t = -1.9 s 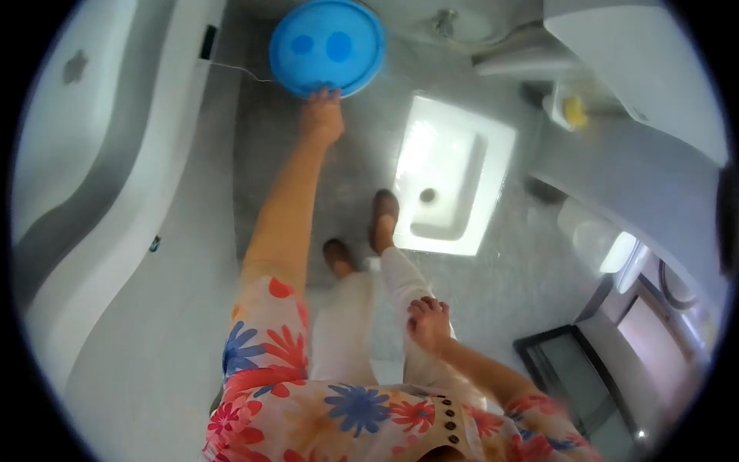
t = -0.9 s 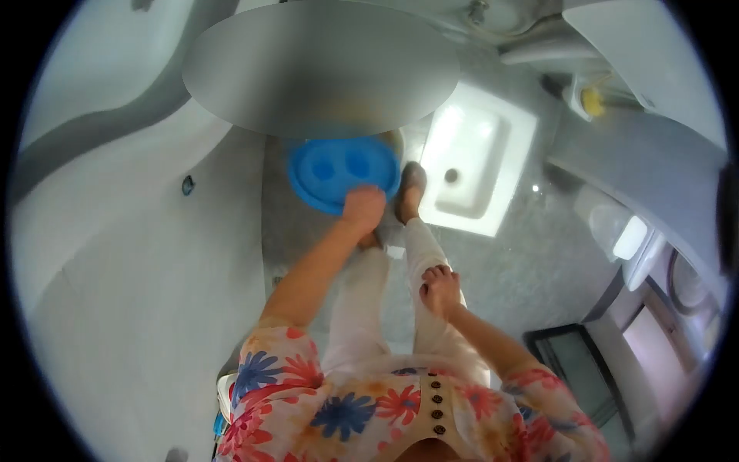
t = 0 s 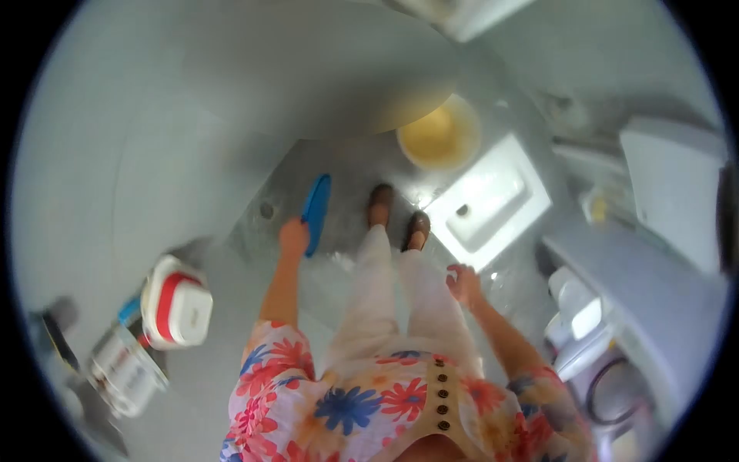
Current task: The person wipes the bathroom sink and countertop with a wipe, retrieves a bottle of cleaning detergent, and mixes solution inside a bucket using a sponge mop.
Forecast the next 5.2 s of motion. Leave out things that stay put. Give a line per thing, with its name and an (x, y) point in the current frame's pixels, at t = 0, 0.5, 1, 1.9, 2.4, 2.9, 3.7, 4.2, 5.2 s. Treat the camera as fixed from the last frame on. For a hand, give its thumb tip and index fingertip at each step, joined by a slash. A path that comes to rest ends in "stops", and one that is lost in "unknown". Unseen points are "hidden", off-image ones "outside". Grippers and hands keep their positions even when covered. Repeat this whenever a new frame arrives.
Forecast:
blue round lid: (315, 214) (282, 209) (259, 188) stops
left hand: (303, 223)/(300, 221) (268, 225)/(267, 221) (242, 202)/(242, 196) (282, 263)/(281, 252) (263, 261)/(258, 238) unknown
right hand: (451, 279)/(451, 269) (407, 303)/(407, 291) (395, 309)/(396, 300) (419, 333)/(420, 327) (445, 354)/(446, 351) (476, 328)/(475, 323) (455, 316)/(455, 323) (492, 307)/(487, 309) unknown

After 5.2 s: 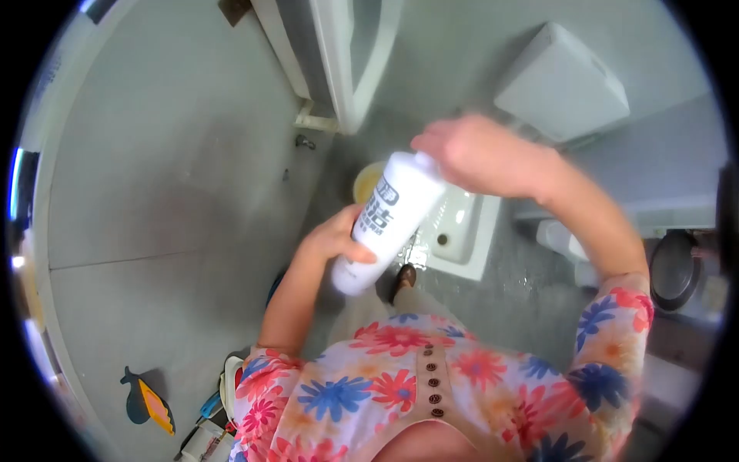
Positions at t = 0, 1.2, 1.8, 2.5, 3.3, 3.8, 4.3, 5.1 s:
white detergent bottle: (388, 222) (360, 243) (366, 239) (373, 238) (381, 238) (386, 237) stops
left hand: (373, 259)/(392, 220) (363, 263)/(360, 243) (372, 244)/(368, 241) (378, 236)/(377, 239) (384, 235)/(385, 237) (391, 232)/(390, 237) stops
right hand: (445, 165)/(433, 152) (450, 283)/(447, 282) (461, 287)/(458, 286) (466, 290)/(462, 290) (471, 288)/(467, 288) stops

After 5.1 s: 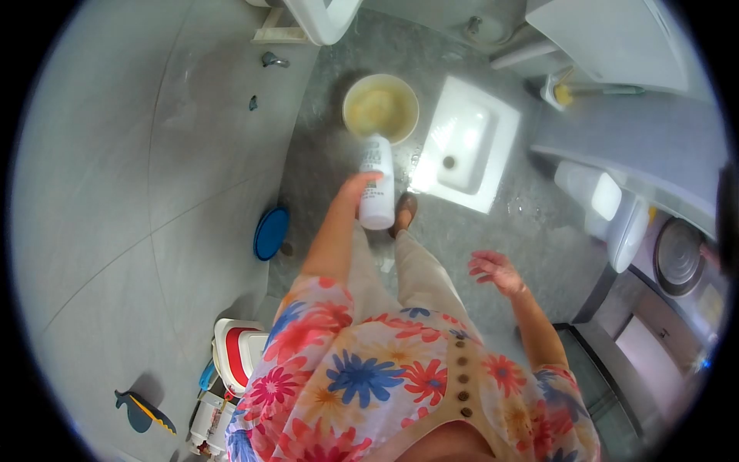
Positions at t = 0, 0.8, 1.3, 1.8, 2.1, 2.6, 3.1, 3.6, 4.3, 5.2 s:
white detergent bottle: (376, 181) (376, 181) (375, 182) (375, 181) (373, 180) (381, 178) (450, 230) (512, 296) hidden hidden
left hand: (380, 174)/(381, 177) (382, 175)/(382, 177) (379, 177)/(380, 179) (380, 177)/(380, 179) (379, 183)/(377, 181) (378, 205)/(381, 174) (437, 235)/(448, 186) (514, 291)/(527, 199) unknown

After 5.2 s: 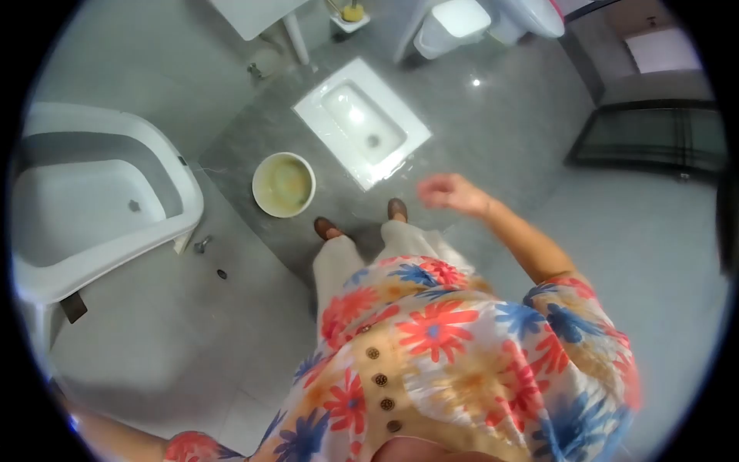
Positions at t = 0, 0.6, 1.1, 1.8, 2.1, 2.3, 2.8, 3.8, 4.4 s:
white and yellow plastic bucket: (284, 185) (284, 185) (284, 185) (284, 185) (302, 203) (300, 208) (302, 192) (473, 94) (500, 103)
long-handled brush with yellow head: (352, 10) (352, 10) (352, 10) outside outside outside (387, 33) (503, 51) (505, 82)
right hand: (430, 198)/(423, 189) (456, 130)/(452, 126) (416, 5)/(410, 1) outside outside outside (430, 20)/(434, 18) (537, 30)/(529, 30) (526, 55)/(515, 60)

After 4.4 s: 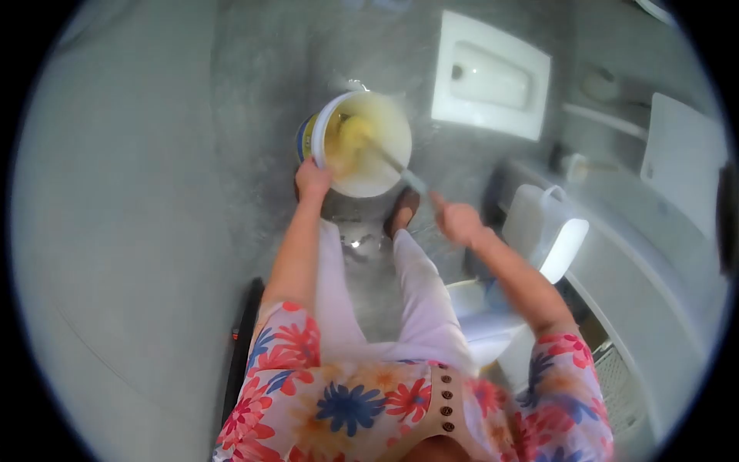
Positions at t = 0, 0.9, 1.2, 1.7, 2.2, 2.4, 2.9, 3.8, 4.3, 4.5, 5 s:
white and yellow plastic bucket: (357, 144) (303, 81) (300, 80) (313, 77) (305, 67) (275, 78) (296, 89) (274, 69) (264, 73) (261, 72) (284, 108)
long-handled brush with yellow head: (395, 165) (284, 86) (308, 80) (291, 86) (286, 78) (288, 81) (289, 111) (309, 76) (270, 103) (270, 106) (279, 106)
left hand: (330, 167)/(315, 158) (273, 57)/(268, 51) (273, 57)/(268, 50) (284, 119)/(284, 125) (277, 100)/(271, 101) (249, 96)/(242, 97) (287, 77)/(274, 67) (274, 56)/(264, 45) (255, 63)/(246, 51) (250, 61)/(243, 49) (259, 86)/(255, 74)
right hand: (444, 218)/(436, 191) (343, 123)/(329, 106) (369, 110)/(354, 94) (333, 112)/(336, 98) (324, 101)/(328, 83) (332, 98)/(323, 81) (342, 137)/(329, 119) (358, 135)/(346, 113) (327, 154)/(311, 126) (340, 171)/(329, 143) (343, 158)/(335, 134)

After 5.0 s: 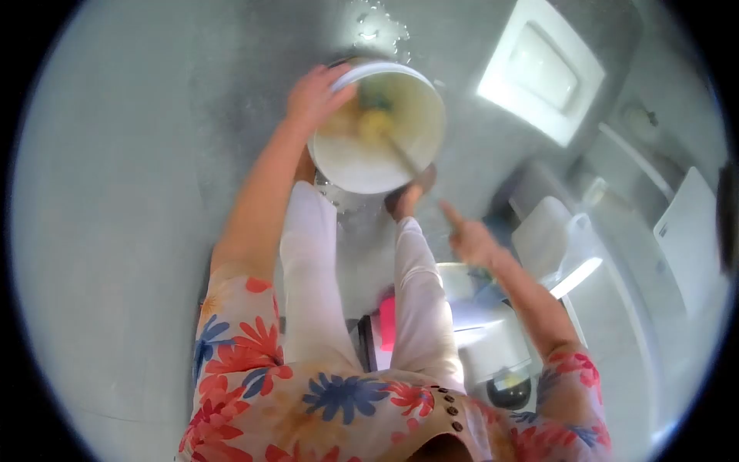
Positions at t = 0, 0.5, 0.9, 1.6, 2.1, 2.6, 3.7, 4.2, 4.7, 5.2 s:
white and yellow plastic bucket: (375, 126) (387, 117) (388, 114) (437, 115) (423, 77) (384, 74) (387, 57) (397, 58) (410, 54) (418, 39)
long-handled brush with yellow head: (419, 179) (427, 126) (388, 157) (445, 162) (448, 125) (411, 134) (417, 189) (409, 204) (429, 112) (423, 105)
left hand: (350, 85)/(343, 61) (364, 162)/(358, 159) (363, 90)/(335, 89) (429, 80)/(403, 61) (429, 56)/(417, 26) (398, 62)/(392, 35) (402, 33)/(391, 8) (409, 34)/(399, 9) (381, 15)/outside (377, 56)/(353, 49)
right hand: (453, 237)/(446, 198) (455, 183)/(450, 146) (418, 183)/(413, 149) (464, 195)/(457, 165) (464, 189)/(460, 159) (420, 186)/(420, 157) (447, 234)/(446, 193) (435, 251)/(440, 208) (446, 163)/(447, 129) (442, 144)/(446, 114)

